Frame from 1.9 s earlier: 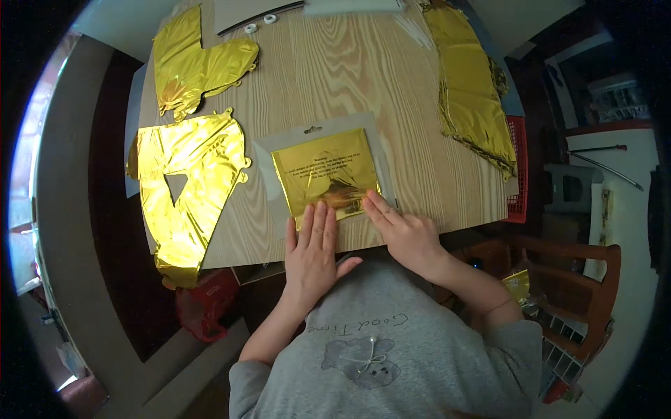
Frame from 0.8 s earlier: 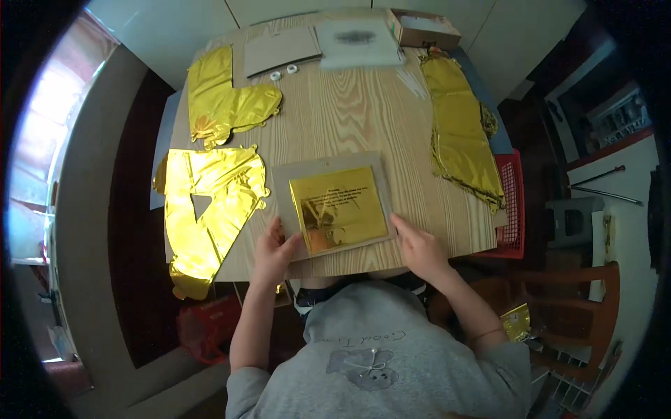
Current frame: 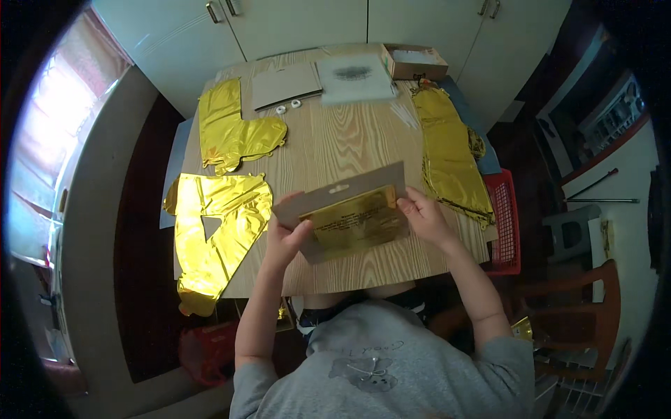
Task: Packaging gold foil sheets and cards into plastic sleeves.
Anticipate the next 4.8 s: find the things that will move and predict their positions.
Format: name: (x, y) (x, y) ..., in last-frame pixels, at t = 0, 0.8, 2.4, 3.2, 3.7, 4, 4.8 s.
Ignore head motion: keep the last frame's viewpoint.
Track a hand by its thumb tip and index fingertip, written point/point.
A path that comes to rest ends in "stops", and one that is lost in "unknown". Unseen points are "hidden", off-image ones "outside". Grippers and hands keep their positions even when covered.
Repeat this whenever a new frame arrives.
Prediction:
clear printed plastic sleeve with backing card: (344, 213) (344, 211) (341, 199) (382, 187) (383, 171) (359, 172) (350, 206)
folded gold foil balloon: (351, 221) (351, 219) (347, 207) (384, 194) (382, 188) (350, 185) (347, 211)
left hand: (311, 223)/(302, 197) (316, 219)/(307, 202) (324, 239)/(313, 218) (305, 228)/(308, 217) (314, 229)/(302, 209) (318, 225)/(312, 205) (307, 227)/(303, 206)
right hand: (398, 202)/(395, 195) (398, 218)/(391, 218) (392, 217)/(387, 212) (414, 182)/(424, 178) (418, 152)/(420, 151) (428, 170)/(417, 170) (391, 207)/(385, 201)

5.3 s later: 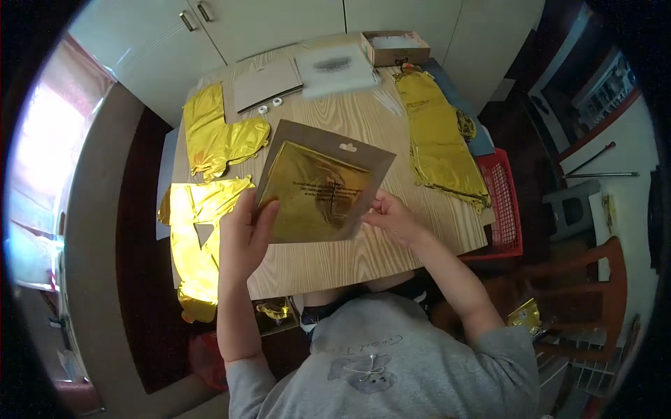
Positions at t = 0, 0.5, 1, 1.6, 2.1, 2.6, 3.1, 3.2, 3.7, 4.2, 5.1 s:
clear printed plastic sleeve with backing card: (321, 183) (320, 181) (323, 209) (342, 161) (335, 199) (339, 197) (342, 199) (341, 199) (343, 198) (341, 198) (329, 173)
folded gold foil balloon: (316, 193) (312, 190) (316, 215) (332, 167) (327, 206) (337, 203) (336, 206) (336, 207) (337, 206) (337, 207) (320, 179)
left hand: (271, 202)/(266, 201) (247, 224)/(251, 212) (249, 238)/(239, 191) (249, 221)/(218, 178) (288, 232)/(276, 206) (315, 239)/(306, 216) (317, 239)/(313, 231) (317, 241)/(313, 235) (312, 240)/(308, 233) (314, 236)/(310, 230) (304, 222)/(302, 214)
right hand: (361, 218)/(356, 199) (358, 210)/(354, 199) (352, 212)/(352, 206) (361, 200)/(363, 198) (376, 199)/(371, 183) (364, 187)/(356, 176) (342, 193)/(326, 186) (341, 193)/(325, 185) (341, 193)/(325, 185) (341, 193)/(324, 185) (325, 165)/(313, 156)

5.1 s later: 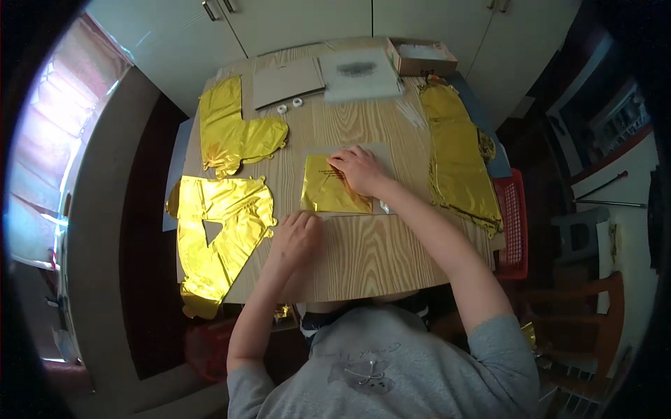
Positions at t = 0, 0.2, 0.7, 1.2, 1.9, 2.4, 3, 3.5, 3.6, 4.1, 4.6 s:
clear printed plastic sleeve with backing card: (346, 180) (344, 170) (345, 160) (344, 162) (343, 157) (342, 146) (345, 145) (348, 143) (348, 143) (347, 134) (347, 134)
folded gold foil balloon: (337, 185) (335, 173) (335, 163) (333, 166) (333, 158) (339, 189) (341, 193) (345, 204) (341, 208) (331, 227) (288, 241)
left hand: (316, 229)/(315, 220) (329, 210)/(325, 199) (336, 215)/(339, 210) (330, 209)/(331, 203) (332, 186)/(336, 168) (334, 218)/(339, 196) (314, 193)/(300, 187) (314, 201)/(307, 206) (311, 208)/(305, 214) (300, 237)/(293, 241) (255, 253)/(251, 259)
right hand: (343, 171)/(331, 160) (340, 163)/(330, 152) (340, 161)/(330, 145) (341, 151)/(328, 144) (353, 138)/(345, 133) (359, 127)/(352, 123) (362, 132)/(353, 126) (365, 128)/(356, 123) (366, 126)/(356, 121) (356, 170)/(344, 163) (369, 172)/(356, 160)

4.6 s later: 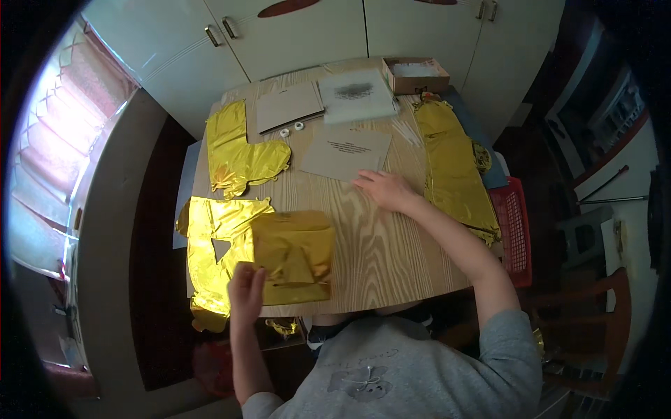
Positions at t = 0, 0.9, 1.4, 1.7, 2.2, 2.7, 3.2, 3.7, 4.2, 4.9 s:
folded gold foil balloon: (292, 257) (355, 246) (357, 245) (360, 246) (357, 241) (357, 241) (357, 241) (357, 241) (359, 246) (362, 247)
left hand: (262, 269)/(258, 274) (392, 277)/(387, 274) (322, 246)/(326, 231) (322, 242)/(321, 235) (353, 274)/(356, 260) (375, 268)/(380, 262) (346, 260)/(350, 250) (271, 267)/(272, 266) (265, 335)/(264, 336) (273, 332)/(278, 335)
right hand: (369, 191)/(356, 179) (386, 218)/(390, 186) (385, 210)/(383, 183) (383, 208)/(382, 183) (393, 189)/(392, 178) (410, 211)/(394, 230) (367, 207)/(360, 228) (398, 208)/(390, 216) (396, 240)/(400, 224) (389, 242)/(395, 216)

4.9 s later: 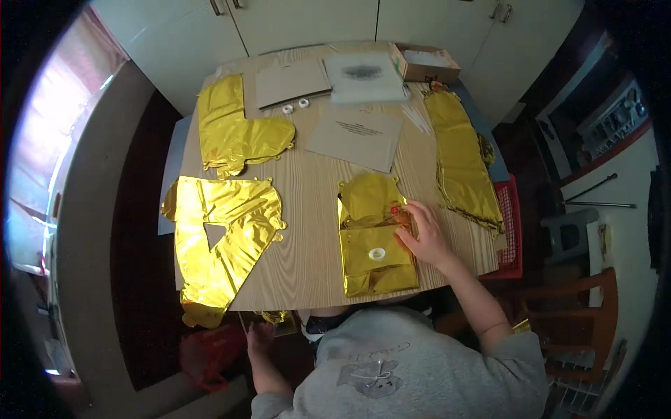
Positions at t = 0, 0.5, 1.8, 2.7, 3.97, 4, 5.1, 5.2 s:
folded gold foil balloon: (376, 235) (376, 234) (376, 234) (376, 234) (371, 202) stops
brown cardboard card with hang slot: hidden hidden (294, 84) (374, 269) (377, 269) stops
left hand: (263, 322)/(269, 325) (279, 328)/(285, 331) (244, 295)/(253, 288) (339, 286)/(336, 261) (391, 285)/(387, 250) stops
right hand: (399, 229)/(406, 203) (355, 160)/(352, 141) (309, 84)/(307, 83) (407, 273)/(408, 250) (390, 215)/(396, 178) (390, 216)/(395, 178) (387, 216)/(382, 204) (388, 216)/(382, 204)

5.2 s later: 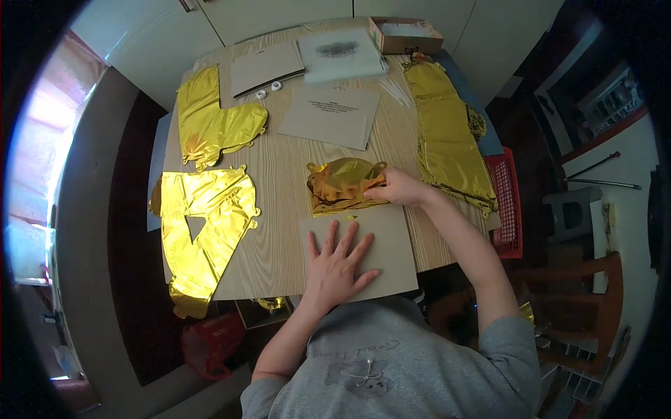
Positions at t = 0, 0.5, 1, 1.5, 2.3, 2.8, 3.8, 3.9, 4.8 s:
folded gold foil balloon: (347, 188) (345, 205) (350, 234) (353, 234) (355, 239) (351, 239) (358, 240) stops
left hand: (376, 271)/(368, 235) (377, 271)/(368, 235) (375, 273)/(365, 239) (337, 267)/(336, 247) (359, 253)/(342, 216) (359, 255)/(341, 216) (340, 246)/(311, 207) (355, 244)/(332, 206) (350, 245)/(337, 211)
right hand: (365, 197)/(360, 184) (368, 213)/(352, 202) (382, 245)/(359, 237) (377, 245)/(360, 238) (377, 253)/(365, 243) (360, 241)/(356, 212) (371, 247)/(378, 206) (371, 246)/(378, 207) (373, 258)/(376, 218)

